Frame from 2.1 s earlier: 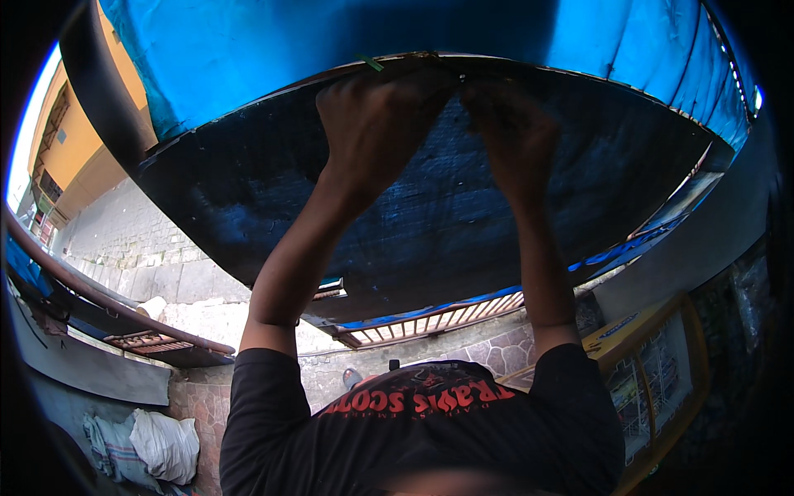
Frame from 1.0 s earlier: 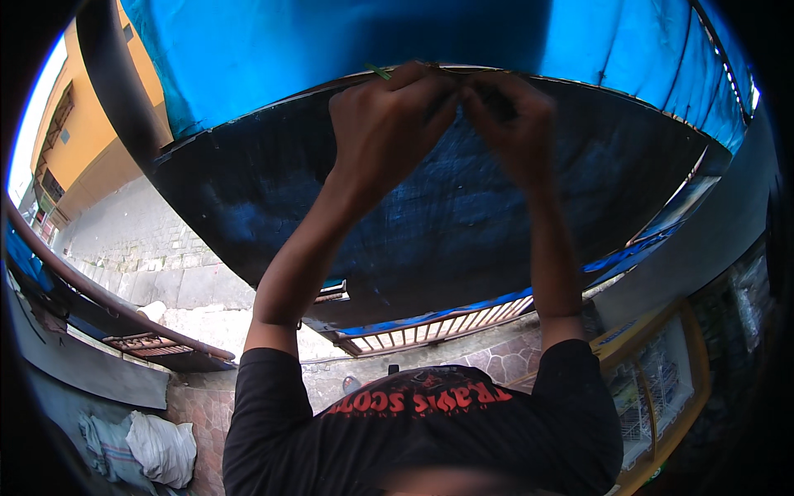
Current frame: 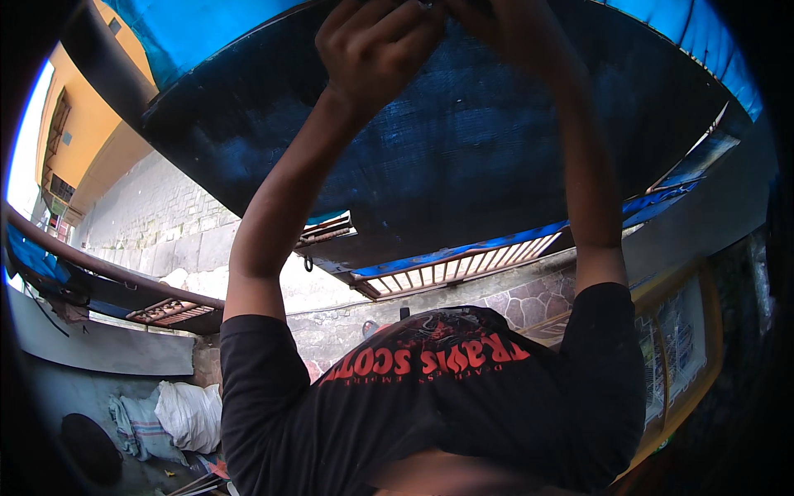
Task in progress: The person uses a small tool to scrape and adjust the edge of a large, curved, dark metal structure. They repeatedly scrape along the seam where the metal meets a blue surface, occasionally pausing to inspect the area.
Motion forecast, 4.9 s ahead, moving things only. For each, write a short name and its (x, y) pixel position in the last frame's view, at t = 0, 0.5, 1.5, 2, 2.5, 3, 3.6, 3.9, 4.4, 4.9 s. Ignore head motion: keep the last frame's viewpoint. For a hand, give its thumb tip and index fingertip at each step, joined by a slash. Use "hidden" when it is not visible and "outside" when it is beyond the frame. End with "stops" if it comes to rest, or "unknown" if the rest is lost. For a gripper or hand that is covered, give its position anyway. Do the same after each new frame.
left hand: (442, 24)/(440, 16) (432, 16)/(425, 5) (428, 3)/outside outside (417, 8)/(414, 2) (394, 11)/outside (400, 21)/(401, 7) (418, 38)/(419, 26) (392, 15)/outside outside
right hand: outside outside (436, 12)/(446, 9) (446, 4)/(454, 0) (463, 28)/(469, 25) (472, 47)/(479, 43) (434, 31)/(442, 18) (436, 33)/(442, 19) (435, 26)/(447, 13) (451, 5)/outside

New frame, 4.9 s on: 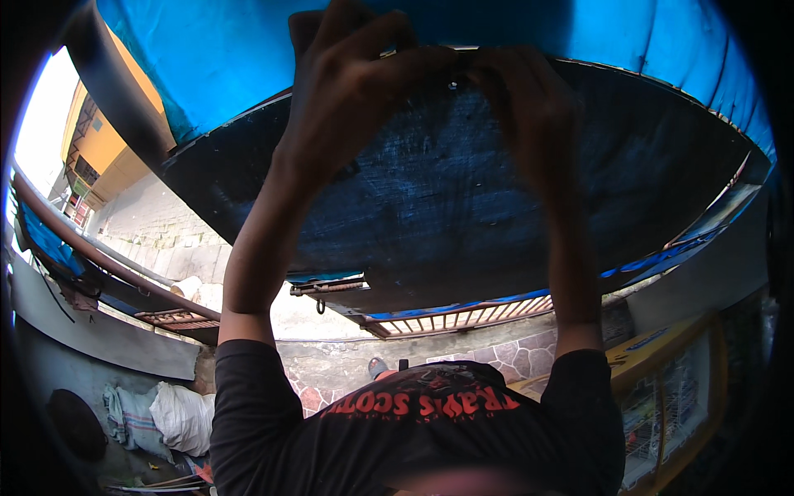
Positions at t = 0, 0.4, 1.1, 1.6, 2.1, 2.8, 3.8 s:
thin gold wire tie: (464, 55) (483, 59) (480, 67) (476, 61) (467, 59) (465, 54) (476, 60)
left hand: (421, 69)/(436, 56) (436, 71)/(443, 56) (455, 87)/(458, 67) (447, 84)/(444, 61) (453, 72)/(444, 61) (445, 68)/(441, 62) (442, 74)/(447, 63)
right hand: (477, 77)/(481, 62) (494, 91)/(498, 72) (477, 93)/(484, 73) (462, 94)/(473, 74) (460, 85)/(472, 70) (456, 86)/(466, 72) (479, 86)/(482, 68)

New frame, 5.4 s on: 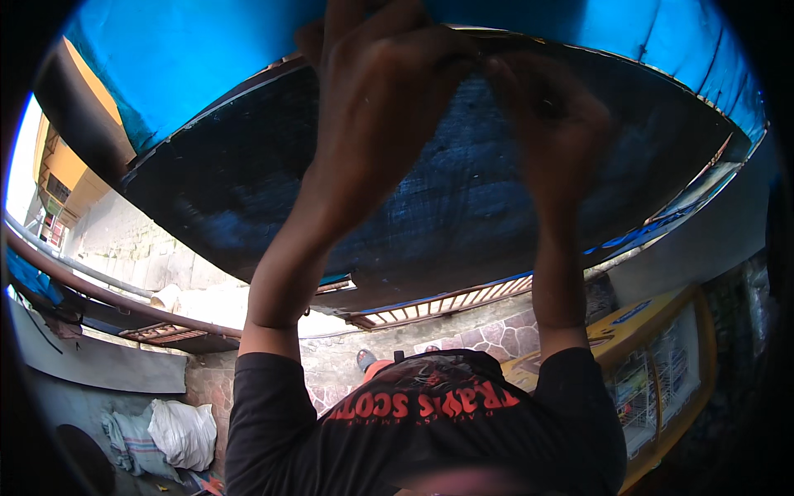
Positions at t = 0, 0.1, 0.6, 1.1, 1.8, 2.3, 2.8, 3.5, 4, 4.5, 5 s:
thin gold wire tie: (481, 55) (480, 50) (491, 24) hidden hidden (392, 17) (408, 19) (432, 24) hidden hidden hidden
left hand: (459, 63)/(460, 52) (453, 58)/(458, 46) (453, 52)/(454, 46) (428, 37)/(443, 29) (459, 44)/(473, 26) (462, 71)/(466, 52) (444, 52)/(458, 26) (447, 63)/(456, 43) (443, 124)/(471, 77) (439, 138)/(454, 111) (461, 63)/(472, 52)
right hand: (495, 72)/(504, 53) (479, 68)/(486, 51) (472, 52)/(486, 36) (485, 61)/(500, 43) (468, 54)/(480, 60) (474, 50)/(484, 40) (499, 54)/(502, 42) (501, 48)/(496, 28) (501, 47)/(497, 43) (489, 83)/(506, 78) (441, 70)/(458, 65)

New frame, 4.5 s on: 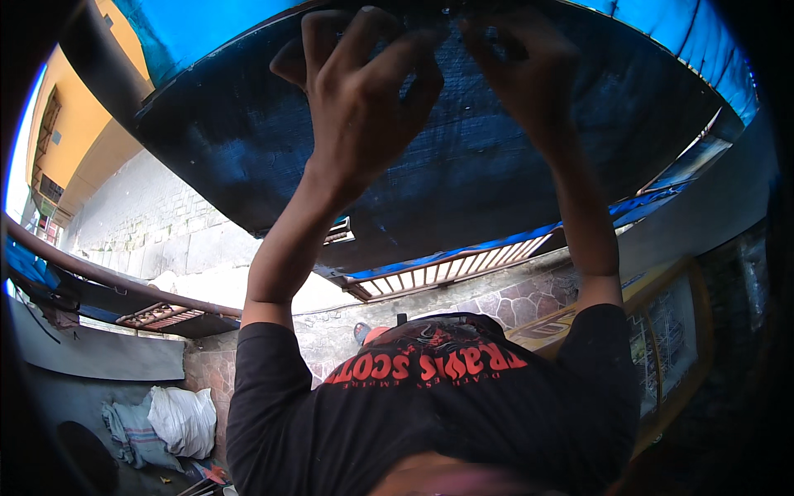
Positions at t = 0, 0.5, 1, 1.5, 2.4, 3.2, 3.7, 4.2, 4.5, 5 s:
thin gold wire tie: hidden hidden hidden hidden outside (394, 29) (435, 30) outside outside (420, 10)
left hand: (433, 70)/(444, 44) (449, 10)/(458, 1) (438, 14)/outside (413, 77)/(420, 60) (411, 29)/(426, 15) (424, 23)/(448, 2) (444, 14)/(460, 5) outside (442, 4)/outside (438, 5)/outside
right hand: (473, 26)/(488, 22) (434, 20)/(448, 17) outside (441, 27)/(447, 8) outside outside (486, 29)/(487, 21) (478, 31)/(488, 23) (480, 6)/outside outside

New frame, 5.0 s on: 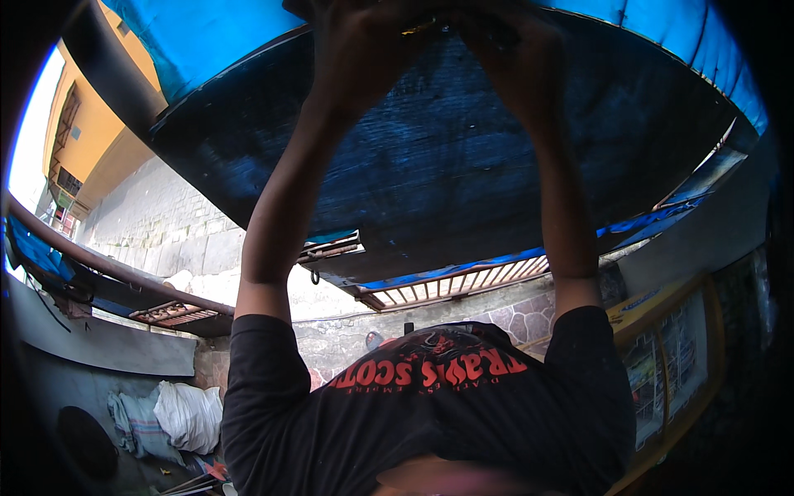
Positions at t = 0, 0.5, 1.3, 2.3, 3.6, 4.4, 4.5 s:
thin gold wire tie: (419, 27) (423, 36) (423, 27) (432, 32) (420, 61) (442, 68) (443, 67)
left hand: (438, 22)/(438, 2) (443, 20)/(438, 3) (420, 24)/outside (441, 21)/outside (451, 34)/(447, 11) (435, 45)/(439, 28) (439, 43)/(443, 27)
right hand: (464, 13)/outside (467, 11)/outside (486, 9)/outside (470, 13)/outside (468, 12)/(467, 0) (461, 19)/(456, 14) (463, 17)/(458, 14)

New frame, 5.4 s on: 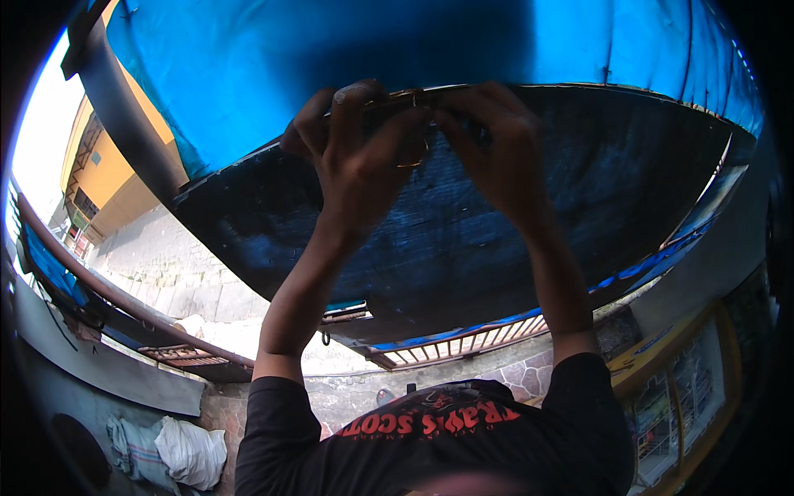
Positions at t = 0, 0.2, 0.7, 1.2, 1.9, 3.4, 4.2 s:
thin gold wire tie: (423, 139) (421, 136) (422, 116) (418, 102) (420, 102) (423, 104) (429, 104)
left hand: (417, 135)/(419, 114) (417, 136)/(418, 115) (428, 144)/(424, 125) (431, 124)/(411, 114) (436, 122)/(423, 115) (412, 110)/(413, 96) (420, 103)/(416, 90)
right hand: (440, 118)/(442, 104) (441, 111)/(443, 100) (440, 101)/(444, 91) (438, 106)/(446, 92) (442, 107)/(445, 94) (433, 125)/(443, 110) (434, 112)/(443, 102)

